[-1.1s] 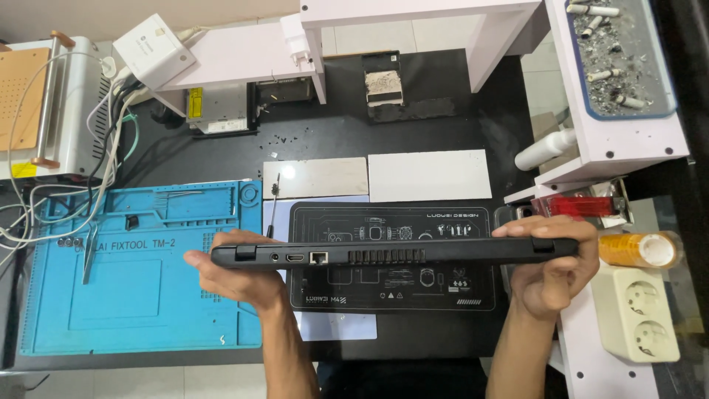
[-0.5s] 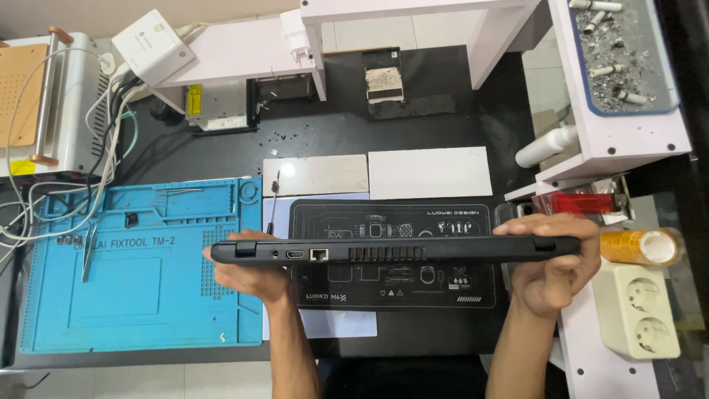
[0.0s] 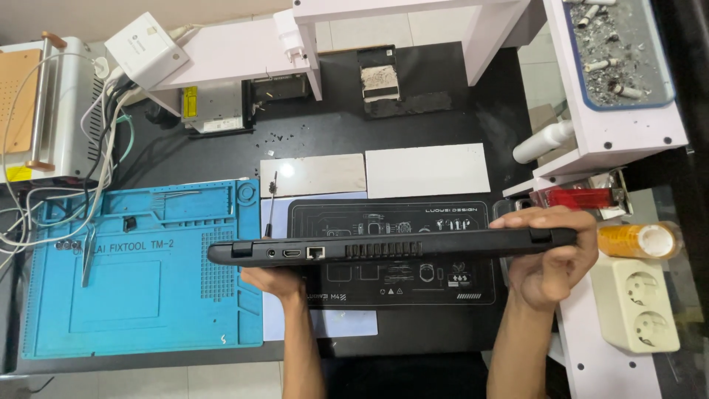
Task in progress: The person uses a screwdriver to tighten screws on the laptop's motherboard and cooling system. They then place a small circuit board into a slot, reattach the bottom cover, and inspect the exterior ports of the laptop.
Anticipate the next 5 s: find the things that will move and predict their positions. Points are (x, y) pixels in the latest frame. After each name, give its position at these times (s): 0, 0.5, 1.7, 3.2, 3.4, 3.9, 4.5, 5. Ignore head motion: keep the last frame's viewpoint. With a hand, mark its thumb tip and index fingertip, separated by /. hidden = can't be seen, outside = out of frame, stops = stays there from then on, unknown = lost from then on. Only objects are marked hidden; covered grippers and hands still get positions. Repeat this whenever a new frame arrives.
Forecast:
black laptop: (392, 247) (366, 234) (405, 194) (410, 219) (408, 217) (412, 223) (411, 228) (414, 222)
left hand: (267, 244)/(260, 245) (150, 233)/(210, 246) (343, 116)/(331, 162) (483, 232)/(417, 205) (440, 234)/(379, 201) (325, 237)/(286, 197) (151, 195)/(267, 220) (201, 231)/(272, 222)
right hand: (566, 250)/(538, 227) (562, 247)/(531, 224) (487, 217)/(471, 189) (540, 226)/(540, 171) (547, 227)/(542, 182) (548, 230)/(543, 185) (554, 229)/(551, 190) (559, 232)/(556, 190)

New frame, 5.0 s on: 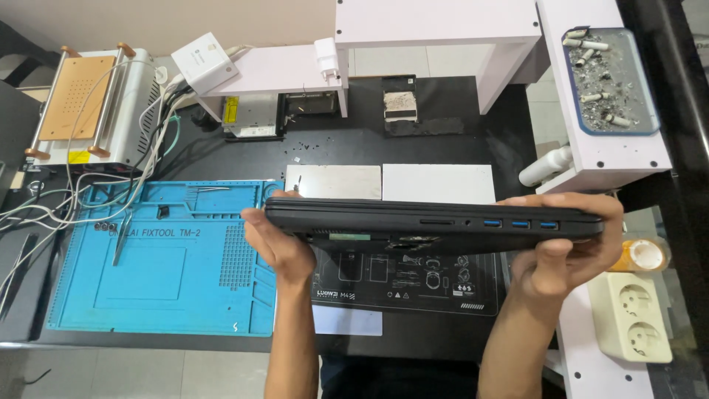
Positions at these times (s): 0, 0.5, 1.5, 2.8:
black laptop: (430, 224) (430, 223) (420, 226) (404, 216)
left hand: (245, 216)/(301, 218) (252, 217)/(291, 224) (301, 228)/(312, 219) (318, 144)/(313, 176)
right hand: (556, 236)/(555, 206) (557, 232)/(554, 205) (564, 236)/(556, 204) (513, 231)/(501, 207)

